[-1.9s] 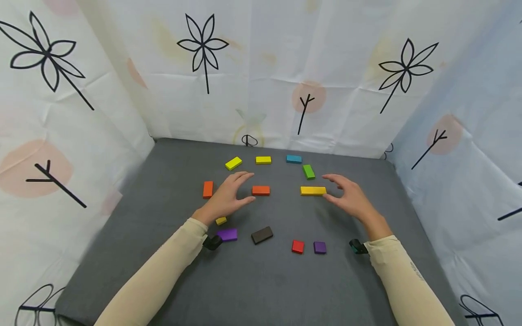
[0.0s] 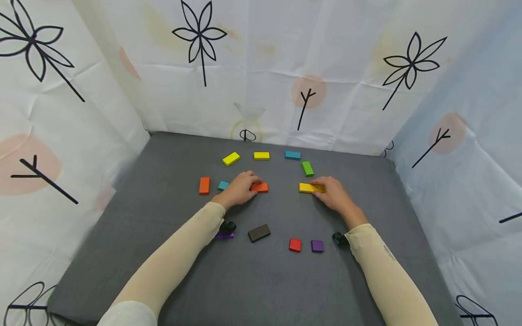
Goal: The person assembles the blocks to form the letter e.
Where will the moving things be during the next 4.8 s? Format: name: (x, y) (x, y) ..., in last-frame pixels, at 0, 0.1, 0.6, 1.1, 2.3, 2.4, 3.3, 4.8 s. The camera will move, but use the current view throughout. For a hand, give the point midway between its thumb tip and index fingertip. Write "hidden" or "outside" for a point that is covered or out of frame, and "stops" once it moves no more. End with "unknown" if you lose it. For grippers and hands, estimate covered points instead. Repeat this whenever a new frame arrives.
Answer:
orange rectangular block: (260, 187) (260, 188) (260, 188) (261, 188) (268, 191) stops
long golden-yellow block: (312, 188) (311, 188) (306, 188) (297, 189) (290, 193) stops
left hand: (258, 188) (258, 188) (258, 189) (258, 189) (267, 192) stops
right hand: (311, 188) (310, 188) (305, 189) (297, 190) (289, 193) stops

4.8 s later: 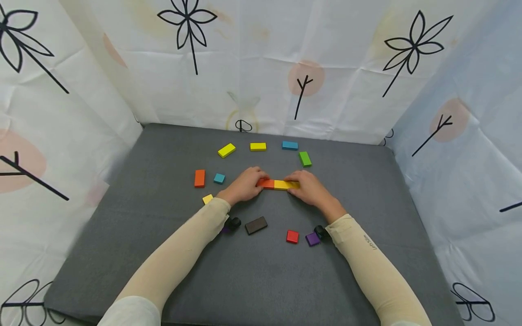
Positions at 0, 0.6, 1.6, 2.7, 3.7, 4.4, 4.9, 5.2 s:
left hand: (265, 184) (267, 183) (284, 196) (284, 200) unknown
right hand: (284, 185) (288, 180) (308, 160) stops

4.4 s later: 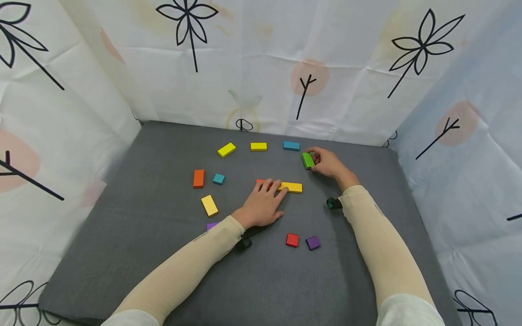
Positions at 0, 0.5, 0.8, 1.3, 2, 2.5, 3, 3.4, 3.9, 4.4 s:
green rectangular block: (308, 160) (309, 161) (309, 162) (308, 164) (306, 170) (303, 174) stops
right hand: (308, 160) (309, 161) (308, 161) (307, 165) (306, 170) (303, 174) stops

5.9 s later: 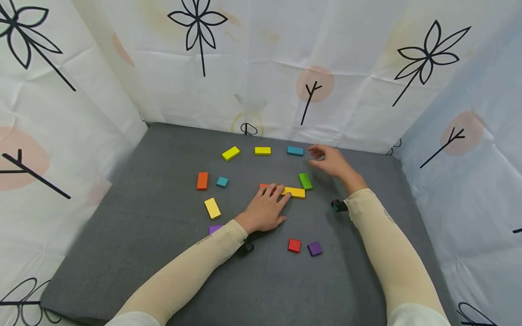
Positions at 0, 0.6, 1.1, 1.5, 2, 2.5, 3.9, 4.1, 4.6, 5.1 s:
blue rectangular block: (295, 150) (295, 150) (295, 150) (294, 151) (295, 150) (294, 151) (292, 153) (292, 154) (291, 157) (290, 162)
right hand: (308, 156) (305, 149) (299, 147) (296, 147) (295, 148) (295, 150) (293, 153) (293, 155) (292, 158) (291, 163)

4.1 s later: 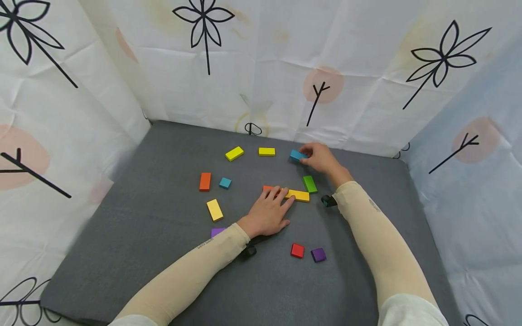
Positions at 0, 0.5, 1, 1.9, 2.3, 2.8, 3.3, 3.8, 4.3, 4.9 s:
blue rectangular block: (298, 156) (296, 159) (295, 164) (295, 169) stops
right hand: (298, 156) (297, 160) (296, 165) (296, 170) (296, 171) (296, 171) (296, 171) (296, 170) (301, 163) (308, 173)

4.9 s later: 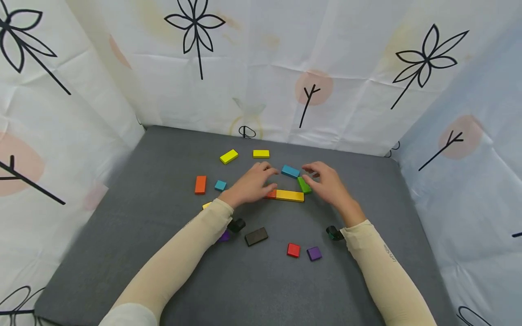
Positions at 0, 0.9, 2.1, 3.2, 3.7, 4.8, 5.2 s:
short bright yellow block: (261, 154) (261, 154) (263, 154) (267, 158) (270, 160) (274, 168) (274, 168)
left hand: (276, 181) (262, 154) (261, 153) (263, 157) (267, 160) (272, 167) (272, 168)
right hand: (301, 173) (277, 198) (276, 203) stops

